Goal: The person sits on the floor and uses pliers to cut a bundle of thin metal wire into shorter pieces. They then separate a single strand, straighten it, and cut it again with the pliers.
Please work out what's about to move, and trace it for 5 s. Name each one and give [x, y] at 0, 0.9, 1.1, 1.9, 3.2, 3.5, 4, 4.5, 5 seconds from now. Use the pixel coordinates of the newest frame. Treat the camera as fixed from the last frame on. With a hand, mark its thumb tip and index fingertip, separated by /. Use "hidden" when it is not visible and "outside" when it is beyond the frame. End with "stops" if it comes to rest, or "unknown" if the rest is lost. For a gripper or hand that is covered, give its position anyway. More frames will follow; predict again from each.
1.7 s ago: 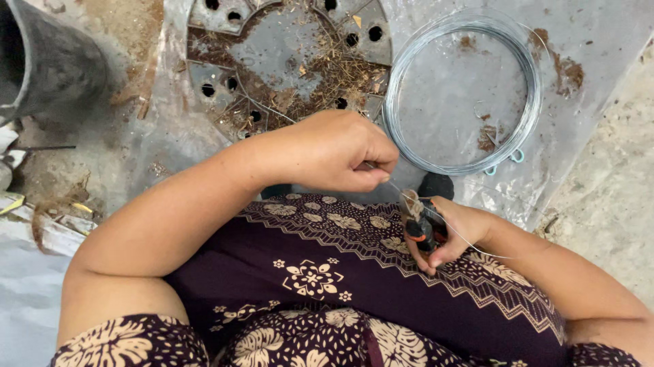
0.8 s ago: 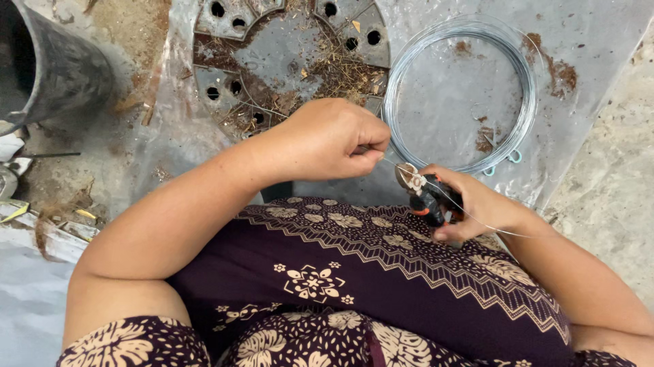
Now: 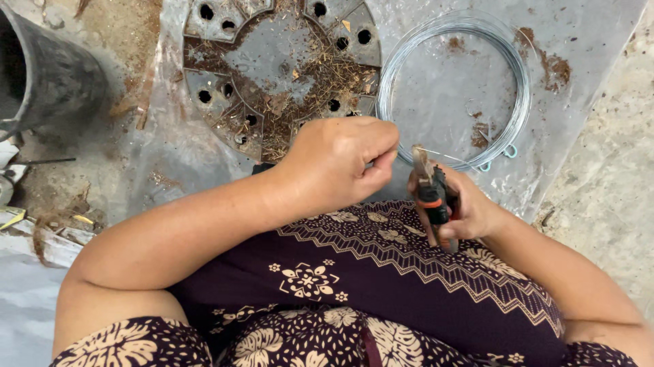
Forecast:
black and orange cutting pliers: [430, 192] [436, 193] [437, 189] [427, 213] [435, 184] [434, 184] [419, 199] [424, 199] [426, 195]
length of thin silver wire: [401, 149] [397, 157] [397, 156] hidden [410, 171] [409, 174] [400, 180] [389, 183] [391, 184]
left hand: [387, 160]/[375, 158] [382, 170]/[370, 166] [384, 166]/[371, 163] [381, 202]/[367, 194] [394, 183]/[386, 181] [392, 184]/[385, 182] [387, 183]/[372, 183] [376, 186]/[364, 186] [375, 188]/[367, 186]
right hand: [441, 234]/[412, 189] [456, 222]/[410, 186] [443, 217]/[429, 167] [456, 223]/[403, 229] [414, 202]/[419, 180] [419, 200]/[419, 175] [426, 216]/[386, 204] [414, 216]/[405, 169] [414, 211]/[411, 170]

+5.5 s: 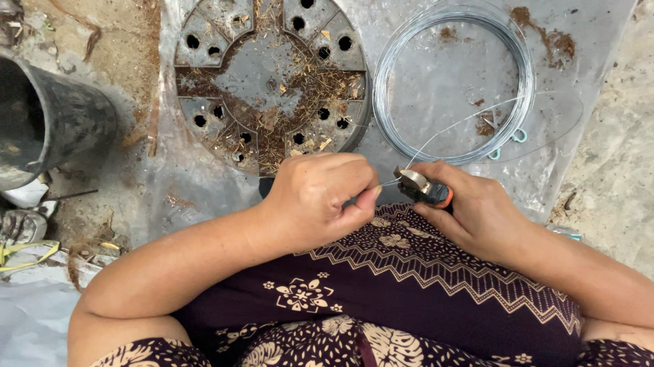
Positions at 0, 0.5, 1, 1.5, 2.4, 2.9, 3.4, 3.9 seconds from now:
black and orange cutting pliers: [429, 190] [430, 190] [421, 192] [415, 182] [450, 140] [478, 104] [505, 190] hidden
length of thin silver wire: [386, 183] [387, 182] [388, 181] [390, 173] [389, 164] [353, 150] [367, 146] [383, 171]
left hand: [375, 189]/[362, 190] [375, 189]/[361, 189] [375, 187]/[363, 187] [381, 182]/[366, 181] [381, 174]/[373, 173] [344, 159]/[335, 158] [357, 155]/[347, 157] [382, 183]/[368, 180]
right hand: [419, 209]/[414, 169] [417, 208]/[415, 166] [407, 215]/[399, 192] [392, 207]/[399, 193] [444, 154]/[461, 128] [470, 124]/[485, 106] [490, 178]/[532, 184] [390, 186]/[397, 159]

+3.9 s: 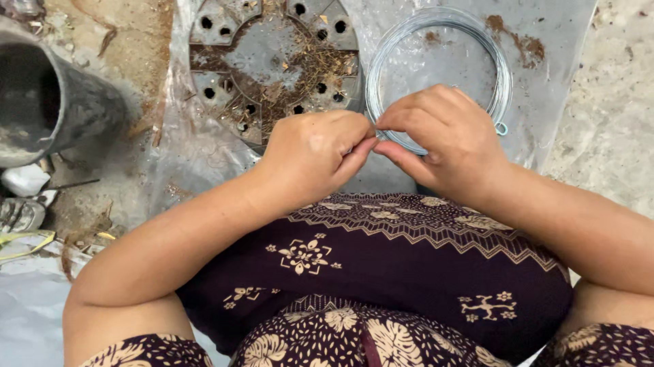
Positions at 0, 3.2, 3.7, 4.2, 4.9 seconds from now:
length of thin silver wire: [375, 134] [354, 99] [330, 125] [384, 64] [376, 72]
left hand: [374, 144]/[361, 143] [228, 122]/[222, 120] [220, 139]/[215, 141] [196, 95]/[201, 95] [167, 97]/[189, 96]

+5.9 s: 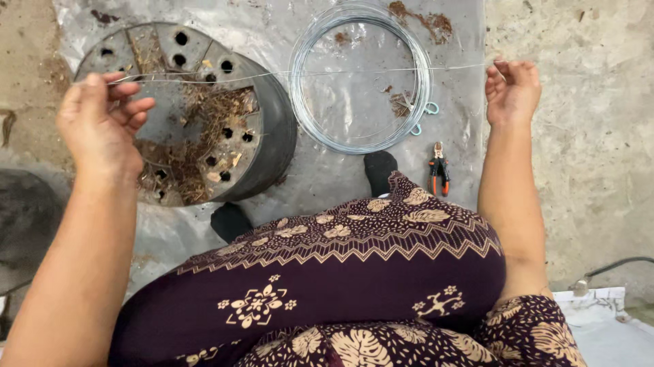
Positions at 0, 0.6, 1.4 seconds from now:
length of thin silver wire: [301, 72] [367, 41] [397, 99]
left hand: [92, 79]/[112, 82] outside [318, 78]/[323, 76]
right hand: [514, 55]/[514, 56] [501, 85]/[494, 80] [505, 139]/[497, 145]

